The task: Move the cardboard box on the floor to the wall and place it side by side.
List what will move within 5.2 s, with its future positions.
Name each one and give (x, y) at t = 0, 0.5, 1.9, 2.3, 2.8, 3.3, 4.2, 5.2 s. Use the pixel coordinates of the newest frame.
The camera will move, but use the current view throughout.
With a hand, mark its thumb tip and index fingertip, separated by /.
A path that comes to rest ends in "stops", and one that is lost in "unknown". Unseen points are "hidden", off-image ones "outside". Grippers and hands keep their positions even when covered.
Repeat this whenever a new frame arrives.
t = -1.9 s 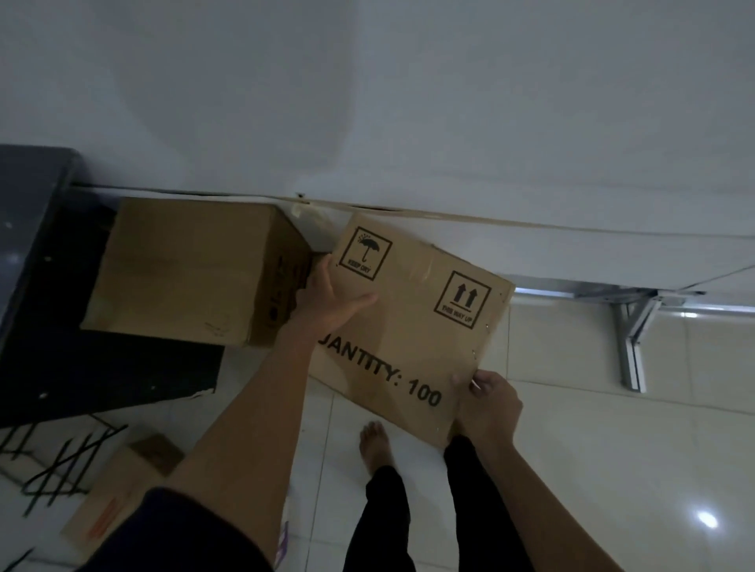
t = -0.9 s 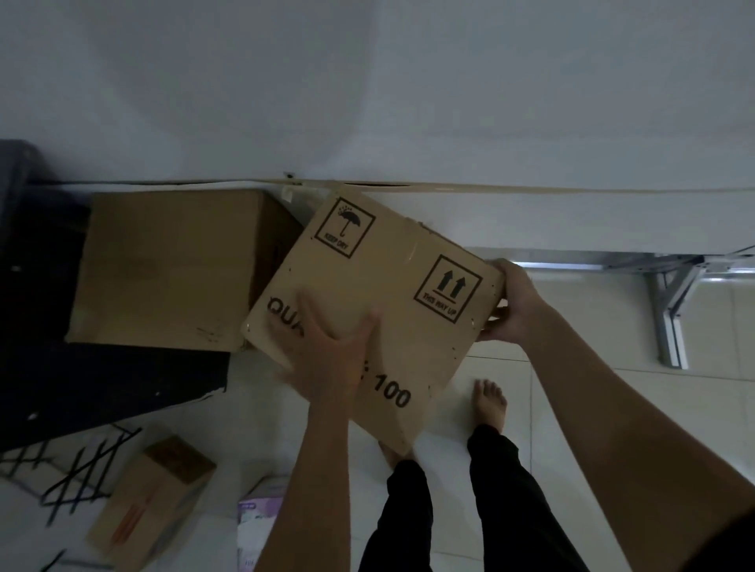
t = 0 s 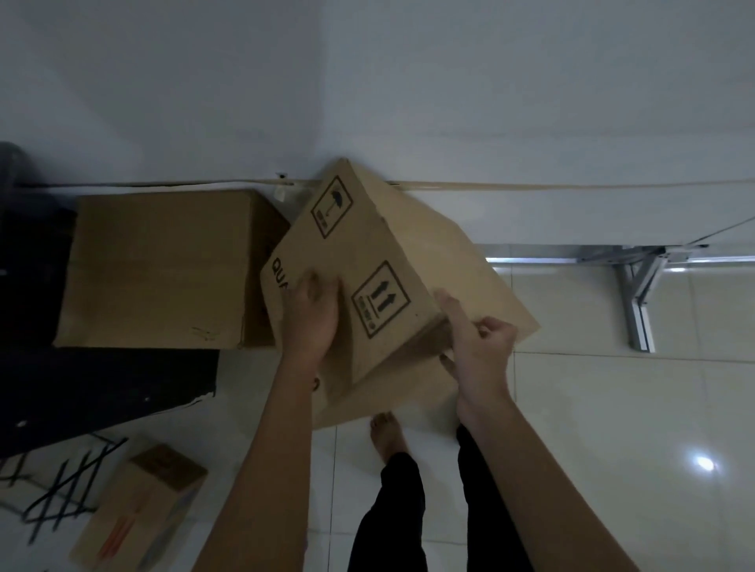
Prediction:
cardboard box with printed symbols: (389, 295) (389, 304) (345, 313) (346, 290) (342, 273) (337, 285) (393, 233) (393, 233)
left hand: (335, 264)/(309, 262) (402, 288)/(342, 248) (334, 393)/(318, 317) (328, 376)/(325, 317) (313, 353)/(319, 303) (309, 359)/(308, 313) outside outside
right hand: (440, 292)/(474, 311) (485, 304)/(514, 309) (390, 404)/(397, 332) (395, 378)/(403, 313) (389, 355)/(394, 297) (374, 360)/(382, 305) outside outside

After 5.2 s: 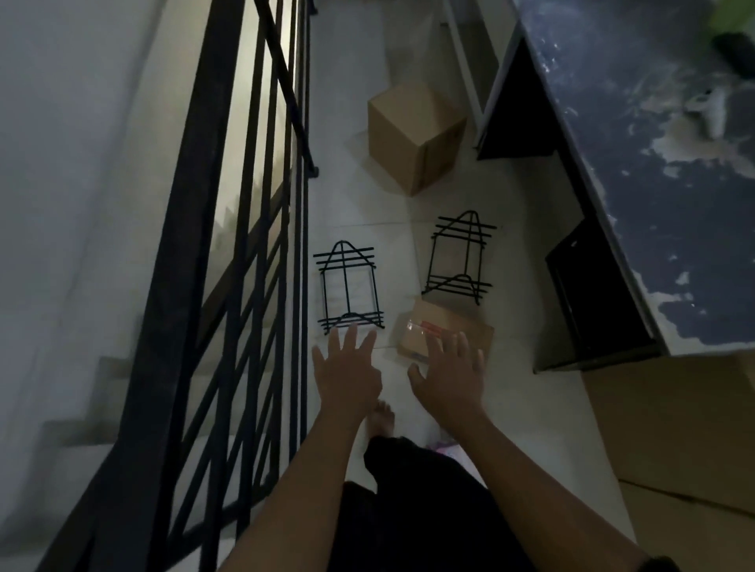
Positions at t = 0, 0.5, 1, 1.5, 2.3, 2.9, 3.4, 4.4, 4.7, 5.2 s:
plain brown cardboard box: (415, 137) (415, 137) (415, 137) (415, 137) (415, 137) (415, 137) (404, 146) (432, 89) (444, 76) (447, 85)
left hand: (372, 362)/(370, 322) (351, 229)/(351, 200) (350, 144)/(356, 133) (391, 97)/(394, 89) (395, 87)/(402, 76) (403, 114)/(404, 105) (394, 91)/(378, 81) (430, 6)/(411, 6) outside outside
right hand: (415, 364)/(431, 329) (391, 230)/(407, 211) (392, 137)/(409, 126) (422, 89)/(433, 97) (424, 97)/(434, 96) (419, 134)/(443, 142) (398, 147)/(423, 149) (479, 48)/(486, 66) (505, 30)/(509, 50) (514, 44)/(511, 75)

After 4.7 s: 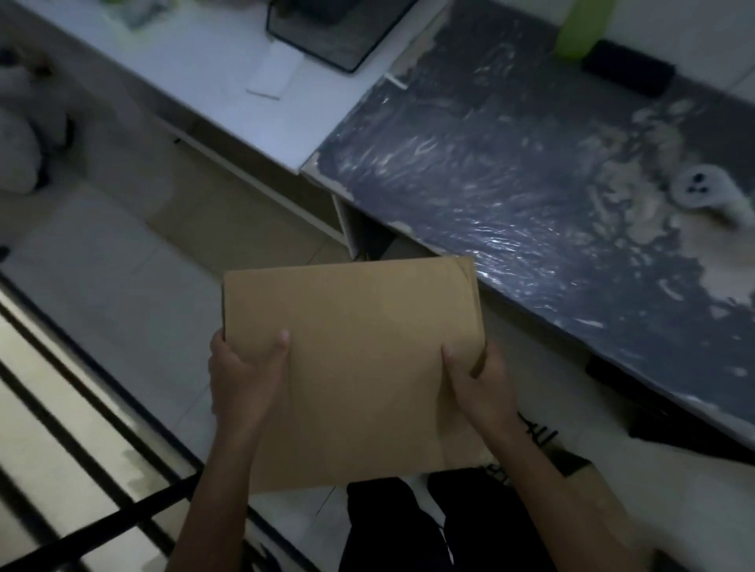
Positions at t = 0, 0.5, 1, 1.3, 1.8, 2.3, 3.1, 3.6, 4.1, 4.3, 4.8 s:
plain brown cardboard box: (356, 372) (394, 407) (455, 396) (458, 393) (568, 499) outside outside outside outside outside outside
left hand: (288, 327)/(228, 322) (350, 339)/(304, 313) (420, 322)/(381, 296) (424, 313)/(385, 285) (563, 428)/(491, 366) outside outside outside outside outside outside
right hand: (447, 342)/(463, 341) (524, 400)/(536, 412) (595, 437)/(623, 449) (573, 433)/(611, 446) outside outside unknown

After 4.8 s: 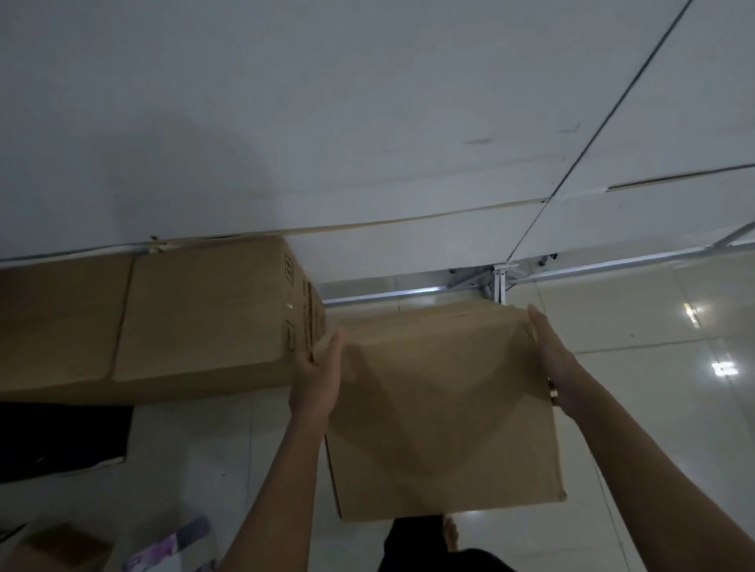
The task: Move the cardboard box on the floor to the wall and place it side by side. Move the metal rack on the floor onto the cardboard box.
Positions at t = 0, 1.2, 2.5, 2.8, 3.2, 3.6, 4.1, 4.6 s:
plain brown cardboard box: (439, 410) (392, 321) (369, 319) (366, 318) (366, 318) (366, 318) hidden hidden
left hand: (338, 324)/(321, 341) (367, 377)/(368, 340) (343, 370)/(343, 342) (349, 383)/(333, 355) (305, 435)/(267, 408) outside outside outside
right hand: (530, 303)/(514, 329) (439, 361)/(451, 324) (404, 368)/(387, 343) (394, 375)/(379, 348) (353, 418)/(339, 393) (154, 550)/(134, 514) outside outside

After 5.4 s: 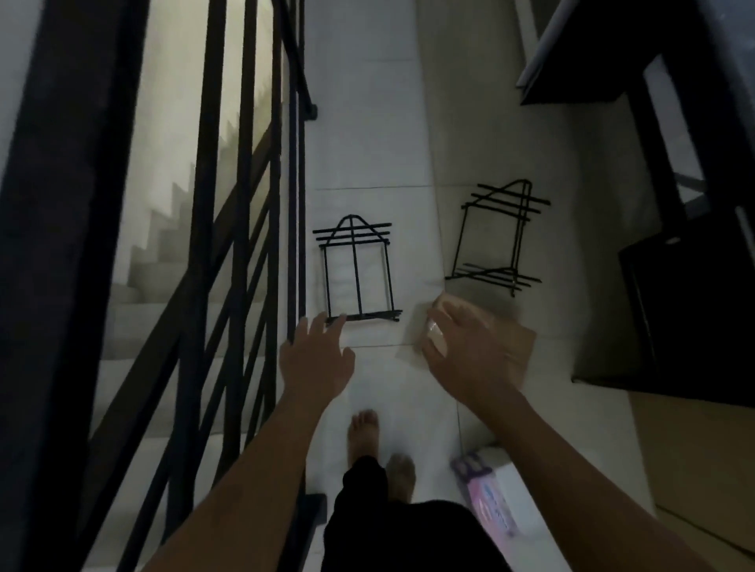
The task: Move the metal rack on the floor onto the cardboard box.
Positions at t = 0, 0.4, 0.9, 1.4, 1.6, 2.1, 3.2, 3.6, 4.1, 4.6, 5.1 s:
black metal rack: (356, 271) (356, 271) (356, 271) (378, 262) (384, 253) (389, 254) (618, 378) outside outside outside outside
left hand: (348, 344)/(340, 310) (350, 297)/(340, 274) (368, 287)/(350, 269) (363, 268)/(375, 251) (356, 246)/(364, 236) (340, 250)/(345, 255) (579, 255)/(555, 264) outside outside outside outside
right hand: (426, 337)/(429, 305) (381, 266)/(378, 245) (354, 240)/(341, 228) (392, 237)/(394, 231) (410, 230)/(410, 226) (439, 221)/(435, 233) outside/(748, 463) outside outside outside outside

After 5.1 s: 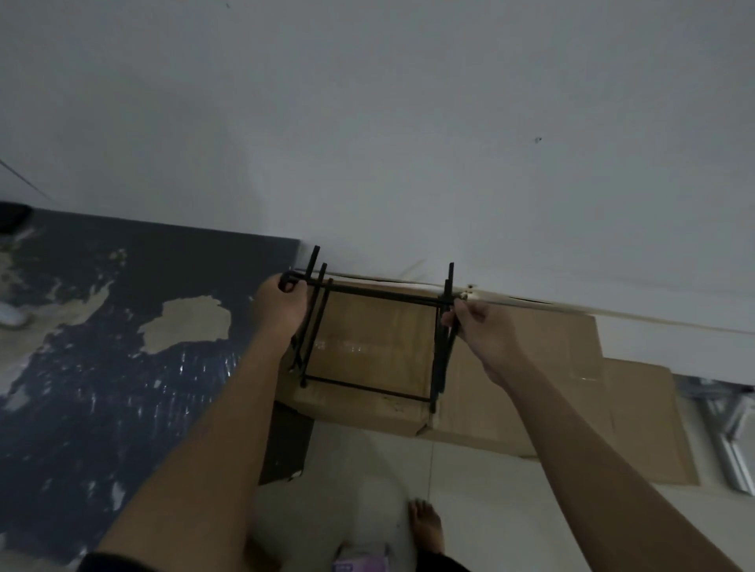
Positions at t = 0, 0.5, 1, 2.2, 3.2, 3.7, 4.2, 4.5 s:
black metal rack: (372, 330) (364, 300) (366, 313) outside hidden hidden hidden hidden
black metal rack: (103, 537) (103, 537) (103, 537) (103, 537) (103, 537) (112, 540) (147, 531) (162, 524)
left hand: (299, 280)/(300, 286) (316, 249)/(277, 242) (315, 287)/(264, 263) outside outside outside/(3, 532) (36, 518)/(45, 514) outside
right hand: (454, 302)/(442, 322) (442, 269)/(434, 284) (443, 285)/(441, 303) outside outside outside unknown

